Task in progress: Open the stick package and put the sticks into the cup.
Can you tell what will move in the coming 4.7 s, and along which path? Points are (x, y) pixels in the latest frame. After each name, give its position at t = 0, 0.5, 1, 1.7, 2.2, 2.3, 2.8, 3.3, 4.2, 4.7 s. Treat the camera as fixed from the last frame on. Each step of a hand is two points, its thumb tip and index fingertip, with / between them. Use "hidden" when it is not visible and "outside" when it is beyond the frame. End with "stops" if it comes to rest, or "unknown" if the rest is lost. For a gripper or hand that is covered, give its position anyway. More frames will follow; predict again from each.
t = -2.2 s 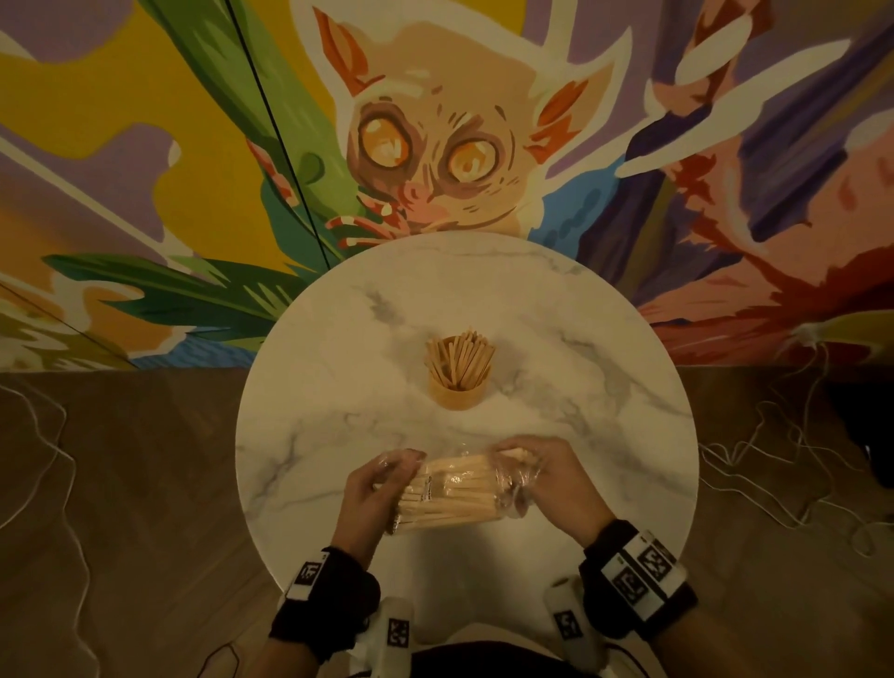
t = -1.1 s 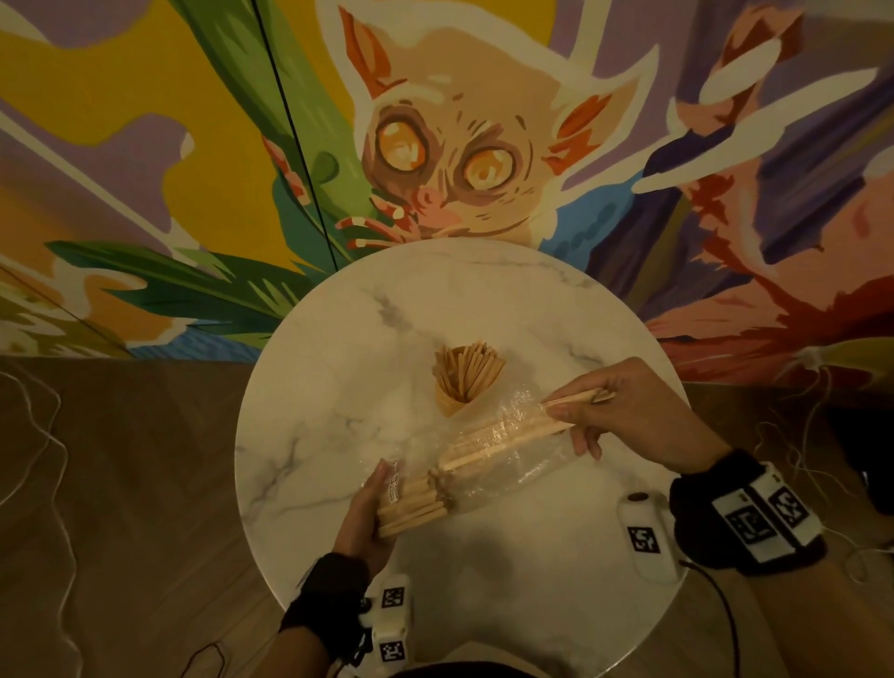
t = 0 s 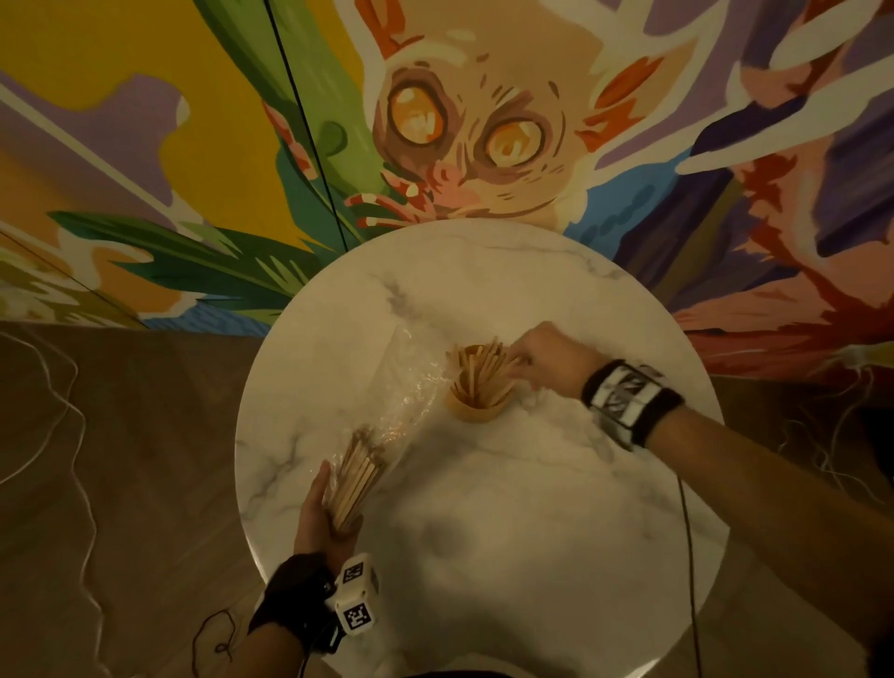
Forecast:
clear plastic stick package: (388, 419) (420, 455) (430, 511) (427, 521) (441, 533) (444, 541) (450, 535) (460, 538) (461, 527) (461, 528)
left hand: (329, 464)/(355, 475) (335, 468)/(371, 469) (355, 471)/(374, 475) (355, 479)/(363, 473) (390, 495)/(388, 488) (403, 504)/(398, 494) (412, 502)/(414, 490) (434, 516)/(423, 495) (403, 491)/(409, 501) (412, 510)/(399, 500)
right hand: (505, 367)/(510, 376) (506, 355)/(502, 341) (511, 498)/(506, 521) (515, 501)/(477, 534) (499, 546)/(477, 563) (504, 562)/(475, 542) (499, 519)/(486, 519) (509, 516)/(499, 528) (534, 501)/(517, 522) (521, 521)/(507, 515)

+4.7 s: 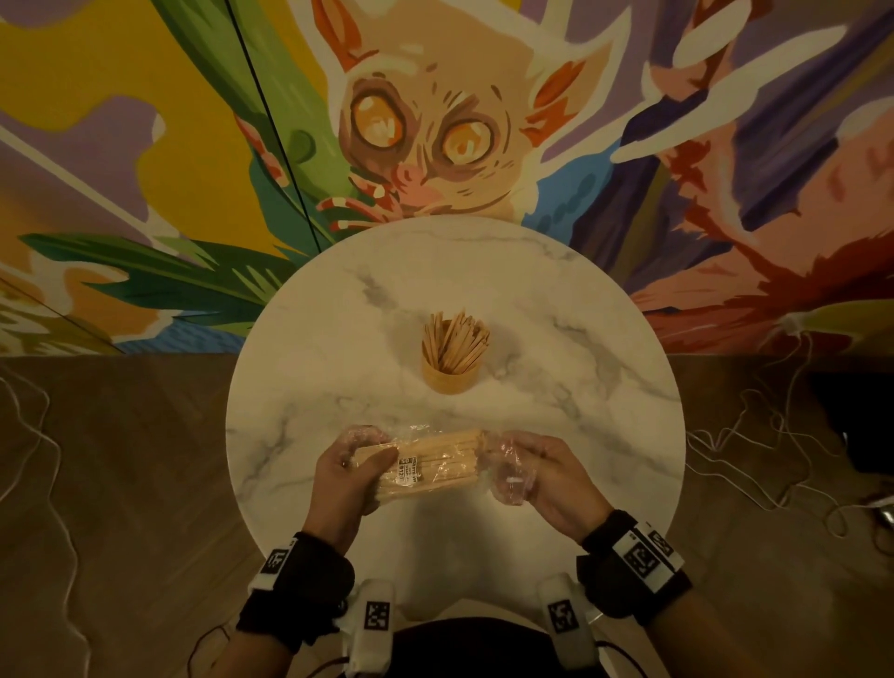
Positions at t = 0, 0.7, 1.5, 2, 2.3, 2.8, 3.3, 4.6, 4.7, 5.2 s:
clear plastic stick package: (441, 463) (440, 460) (432, 459) (435, 460) (438, 460) (439, 459) (445, 463) (421, 431) (405, 437) (367, 429)
bunch of wooden sticks: hidden hidden hidden hidden hidden hidden (455, 451) (510, 369) (520, 369) (518, 336)
left hand: (397, 451)/(385, 443) (395, 438)/(388, 438) (372, 428)/(385, 440) (389, 436)/(389, 437) (397, 436)/(395, 436) (392, 437)/(391, 439) (395, 428)/(401, 435) (368, 442)/(387, 449) (354, 453)/(375, 456) (325, 460)/(351, 463)
right hand: (493, 450)/(481, 451) (502, 439)/(486, 443) (491, 448)/(478, 450) (490, 455)/(480, 450) (490, 450)/(484, 456) (496, 431)/(475, 438) (494, 455)/(486, 459) (546, 338)/(534, 343) (560, 344)/(546, 348) (551, 327)/(544, 328)

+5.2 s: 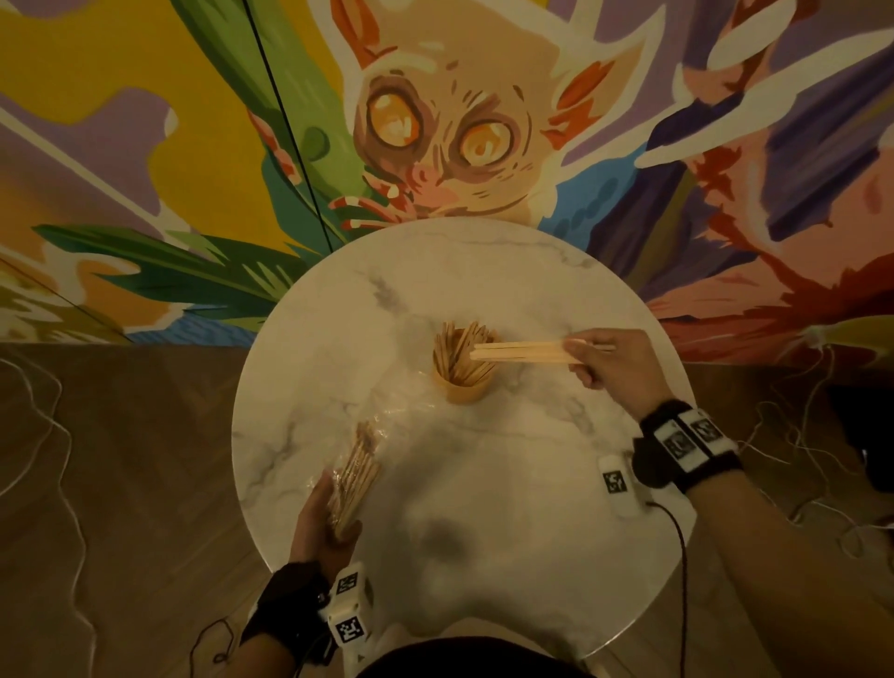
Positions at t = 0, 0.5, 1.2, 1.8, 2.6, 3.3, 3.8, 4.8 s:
clear plastic stick package: (374, 440) (392, 445) (428, 476) (429, 494) (440, 497) (444, 492) (452, 468) (363, 427)
bunch of wooden sticks: hidden hidden hidden hidden hidden hidden (458, 456) (456, 352)
left hand: (331, 472)/(356, 476) (340, 470)/(369, 472) (387, 461)/(386, 462) (382, 476)/(387, 471) (399, 466)/(401, 470) (405, 465)/(407, 469) (423, 454)/(414, 451) (308, 444)/(321, 435)
right hand: (570, 344)/(562, 345) (456, 367)/(458, 365) (483, 477)/(473, 482) (484, 482)/(456, 472) (486, 484)/(481, 502) (487, 486)/(479, 495) (493, 446)/(481, 451) (454, 332)/(458, 334)

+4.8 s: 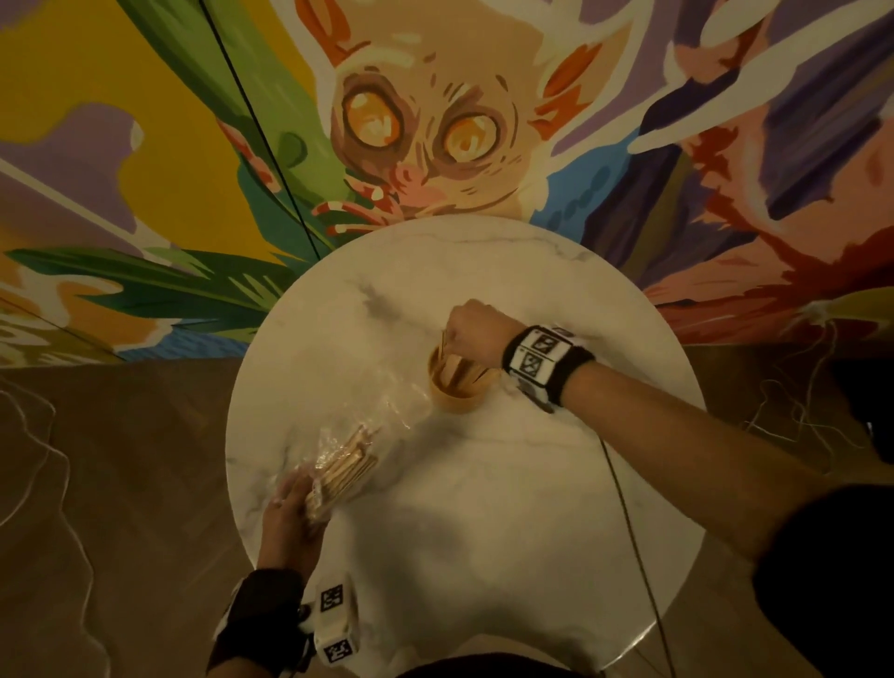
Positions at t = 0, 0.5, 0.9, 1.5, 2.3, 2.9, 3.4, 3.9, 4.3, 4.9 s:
clear plastic stick package: (360, 447) (383, 451) (425, 484) (423, 495) (454, 500) (446, 488) (401, 455) (364, 429) (394, 421) (432, 495)
bunch of wooden sticks: hidden hidden hidden hidden hidden (454, 488) (496, 416) (485, 364) hidden hidden
bunch of wooden sticks: hidden hidden hidden hidden hidden hidden (362, 496) (348, 470) (369, 461) (402, 493)
left hand: (304, 471)/(317, 459) (329, 477)/(341, 473) (367, 478)/(366, 478) (363, 488)/(359, 479) (412, 477)/(412, 479) (386, 475)/(392, 476) (331, 484)/(340, 481) (337, 468)/(348, 459) (348, 461)/(363, 456) (366, 467)/(373, 465)
right hand: (449, 343)/(453, 344) (427, 319)/(440, 320) (475, 462)/(456, 462) (483, 513)/(440, 475) (488, 484)/(473, 506) (491, 483)/(484, 481) (543, 390)/(538, 403) (511, 340)/(512, 350) (443, 382)/(454, 378) (458, 488)/(453, 532)

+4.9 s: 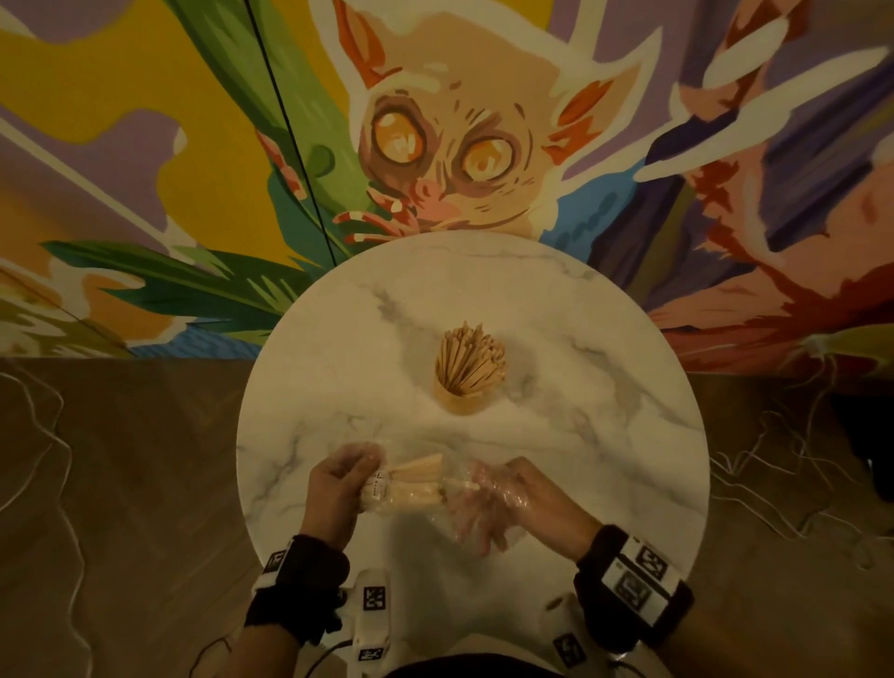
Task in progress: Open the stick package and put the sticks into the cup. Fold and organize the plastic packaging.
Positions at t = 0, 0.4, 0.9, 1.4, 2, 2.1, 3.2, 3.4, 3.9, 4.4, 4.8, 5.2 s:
clear plastic stick package: (436, 488) (440, 482) (439, 488) (448, 487) (397, 460) (397, 459) (337, 505) (337, 505) (337, 505) (337, 505) (367, 501) (396, 496)
bunch of wooden sticks: (408, 482) (415, 480) (430, 488) (451, 489) (549, 442) (568, 439) (480, 384) (482, 347) hidden hidden hidden hidden
left hand: (375, 456)/(382, 453) (371, 454)/(376, 461) (389, 455)/(389, 466) (368, 440)/(386, 460) (323, 447)/(335, 467) (315, 456)/(325, 467) (486, 403)/(473, 397) (482, 372)/(444, 334) (473, 375)/(449, 345) (493, 385)/(447, 358) (371, 467)/(375, 445) (328, 494)/(324, 517)
right hand: (465, 470)/(457, 516) (481, 479)/(475, 473) (483, 489)/(475, 479) (497, 483)/(491, 505) (577, 438)/(561, 445) (600, 438)/(584, 445) (462, 377)/(472, 386) (480, 326)/(492, 334) (454, 376)/(451, 364) (445, 347)/(450, 333) (513, 367)/(510, 380) (468, 508)/(474, 521)

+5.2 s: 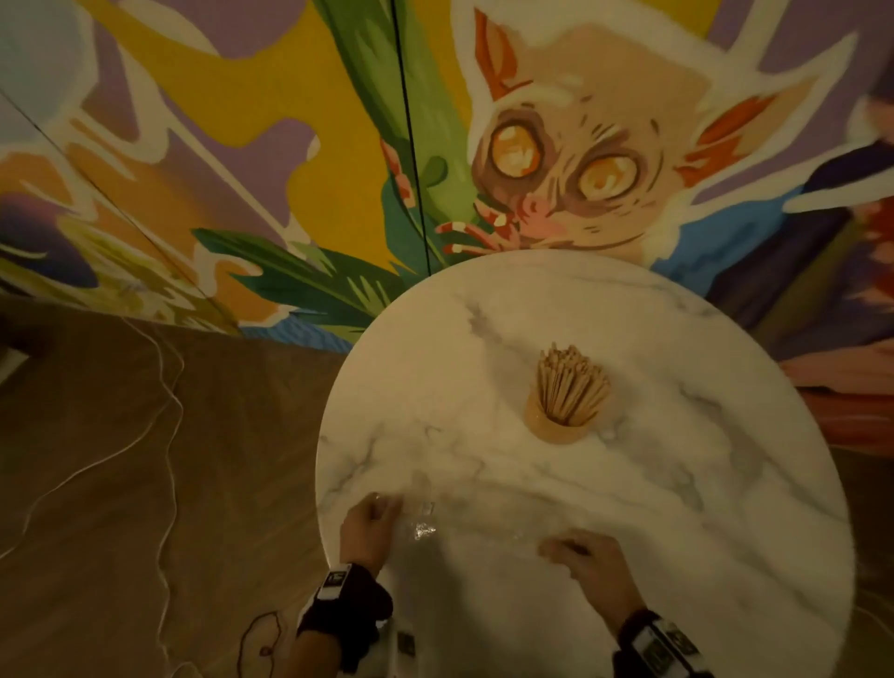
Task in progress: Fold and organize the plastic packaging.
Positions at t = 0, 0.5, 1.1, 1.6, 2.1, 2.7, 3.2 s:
clear plastic stick package: (468, 520) (501, 522) (552, 504) (541, 536) (528, 511) (530, 433) (452, 425)
left hand: (399, 500)/(392, 523) (388, 463)/(400, 474) (527, 520)/(528, 528) unknown
right hand: (544, 552)/(550, 568) (635, 526)/(626, 491) (731, 363)/(726, 326) (573, 569)/(587, 513) (541, 531)/(569, 540) (525, 480)/(522, 472) (621, 602)/(617, 611)

